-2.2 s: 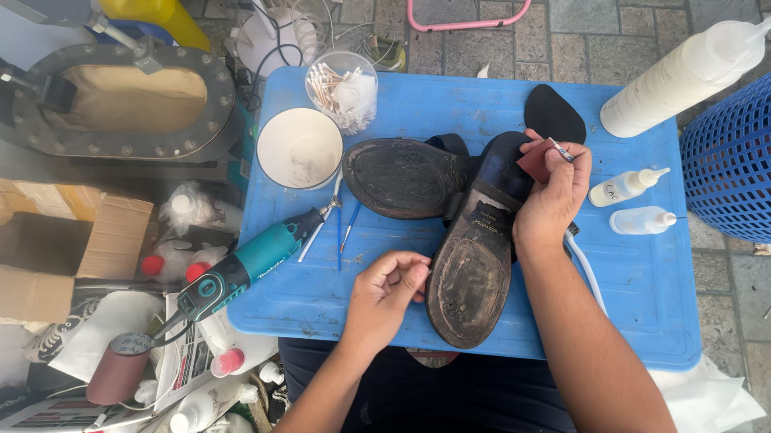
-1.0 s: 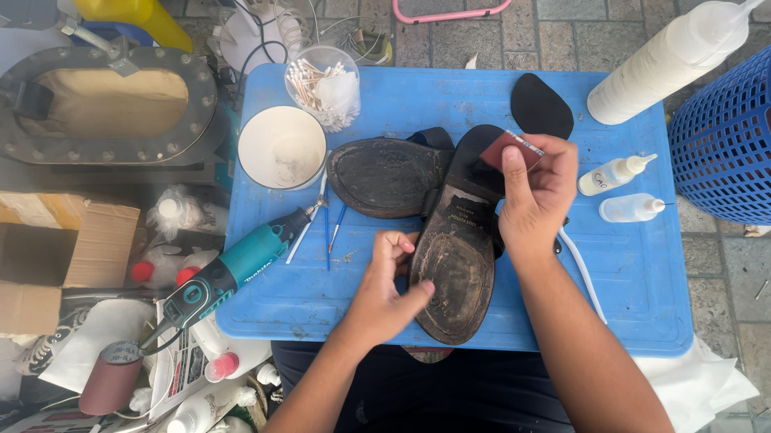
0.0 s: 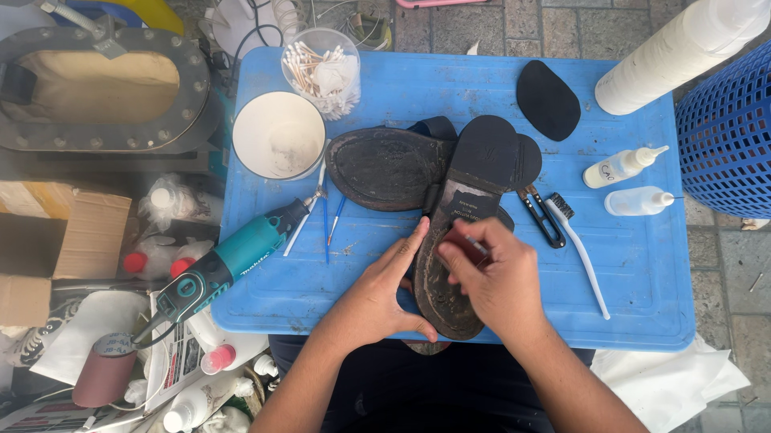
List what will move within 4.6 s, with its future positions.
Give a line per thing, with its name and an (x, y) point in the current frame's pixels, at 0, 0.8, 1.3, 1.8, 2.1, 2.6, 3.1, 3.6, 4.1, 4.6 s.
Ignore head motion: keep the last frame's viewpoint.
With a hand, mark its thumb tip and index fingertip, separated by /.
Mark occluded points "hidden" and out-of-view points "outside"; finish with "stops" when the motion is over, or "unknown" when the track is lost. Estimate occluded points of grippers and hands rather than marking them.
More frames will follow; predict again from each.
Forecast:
reddish-brown folded sandpaper: (467, 247) (462, 247) (457, 270) (467, 253) (462, 269) (463, 248) (460, 286) (477, 262) (468, 263) (471, 302)
left hand: (440, 347)/(425, 217) (441, 341)/(424, 213) (444, 339)/(424, 209) (447, 338)/(422, 210) stops
right hand: (445, 250)/(453, 233) (444, 241)/(459, 229) (434, 264)/(448, 250) (444, 248)/(453, 235) (440, 259)/(450, 260) (444, 240)/(456, 244) (436, 276)/(447, 276) (457, 257)/(461, 253) (451, 252)/(458, 251) (448, 295)/(455, 292)

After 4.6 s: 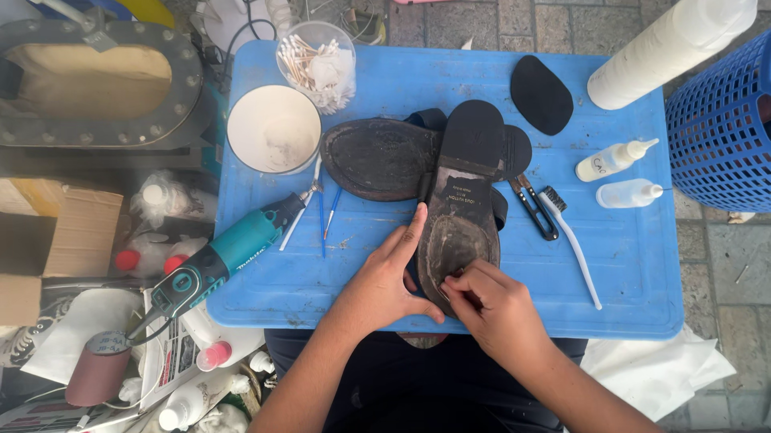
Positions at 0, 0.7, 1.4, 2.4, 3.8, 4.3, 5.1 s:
reddish-brown folded sandpaper: (467, 296) (456, 272) (465, 291) (462, 270) (469, 255) (463, 242) (469, 271)
right hand: (445, 289)/(452, 286) (437, 260)/(443, 256) (441, 276)/(450, 276) (443, 258)/(453, 259) (451, 238)/(461, 239) (446, 228)/(456, 230) (448, 256)/(460, 260)

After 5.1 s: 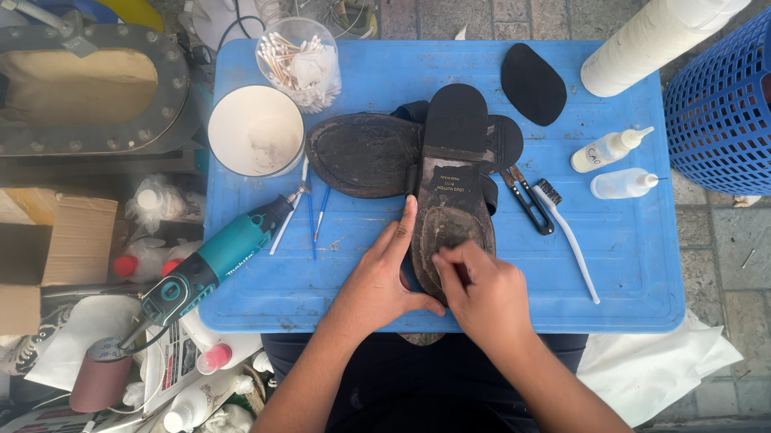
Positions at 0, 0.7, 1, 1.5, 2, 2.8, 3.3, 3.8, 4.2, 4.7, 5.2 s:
reddish-brown folded sandpaper: (459, 272) (537, 271) (532, 267) (537, 270) (539, 273) (484, 266) (474, 269) (468, 266) (467, 264) (443, 250) (449, 281)
left hand: (448, 321)/(409, 194) (456, 308)/(408, 190) (472, 280)/(401, 185) (458, 226)/(409, 179) (462, 234)/(411, 188) (454, 323)/(408, 197) (450, 322)/(408, 198) stops
right hand: (437, 257)/(450, 261) (530, 278)/(553, 236) (530, 272)/(534, 250) (523, 278)/(526, 261) (519, 281)/(526, 264) (466, 265)/(477, 260) (457, 263)/(468, 267) (455, 254)/(461, 250) (454, 253)/(462, 251) (442, 253)/(448, 247) (443, 288)/(444, 271)

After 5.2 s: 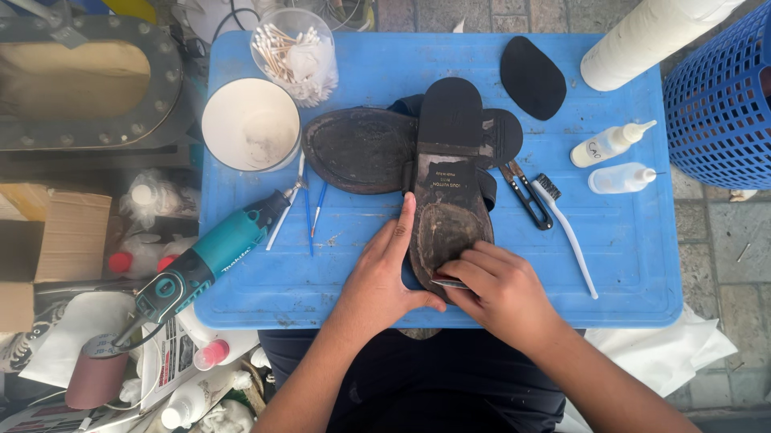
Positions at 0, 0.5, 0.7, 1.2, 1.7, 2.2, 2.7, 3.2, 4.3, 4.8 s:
reddish-brown folded sandpaper: (449, 280) (451, 279) (463, 289) (471, 292) (469, 292) (447, 273) (441, 255) (441, 249) (484, 294) (462, 290)
right hand: (443, 288)/(445, 270) (441, 283)/(447, 273) (451, 295)/(456, 283) (453, 292)/(459, 282) (452, 290)/(457, 282) (434, 274)/(439, 264) (427, 252)/(434, 245) (429, 249)/(436, 242) (478, 302)/(475, 284) (464, 300)/(461, 281)

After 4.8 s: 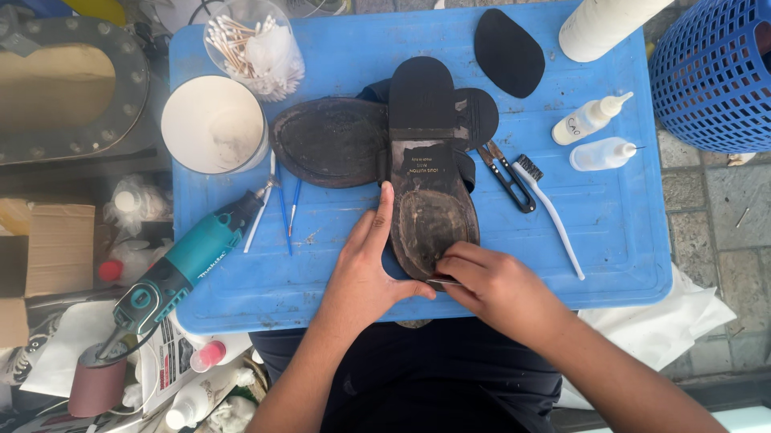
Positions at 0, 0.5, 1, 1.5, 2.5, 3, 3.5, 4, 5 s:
reddish-brown folded sandpaper: (443, 279) (441, 280) (463, 270) (471, 265) (461, 268) (483, 252) (436, 246) (434, 250) (487, 259)
left hand: (438, 304)/(382, 183) (438, 306)/(384, 185) (438, 304)/(381, 181) (440, 306)/(381, 183) (442, 304)/(384, 181) (440, 294)/(386, 189) (422, 264)/(415, 257) (440, 272)/(437, 238) (439, 240)/(381, 179)
right hand: (446, 289)/(441, 271) (442, 291)/(435, 273) (459, 281)/(452, 265) (452, 265)/(460, 253) (446, 270)/(457, 261) (488, 254)/(477, 240) (467, 261)/(490, 206) (469, 257)/(477, 218) (467, 270)/(474, 237)

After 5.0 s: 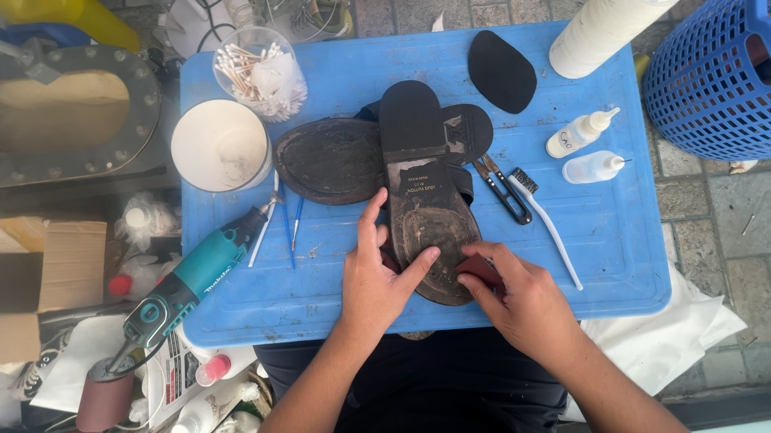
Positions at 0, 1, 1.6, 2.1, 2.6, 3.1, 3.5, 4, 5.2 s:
reddish-brown folded sandpaper: (479, 269) (473, 238) (470, 249) (479, 274) (472, 251) (472, 249) (469, 258) (464, 258) (461, 244)
right hand: (460, 281)/(467, 248) (459, 240)/(472, 234) (455, 247)/(473, 250) (459, 267)/(473, 270) (456, 243)/(473, 250) (456, 241)/(468, 245) (456, 250)/(465, 256) (447, 247)/(460, 255) (446, 237)/(455, 244)

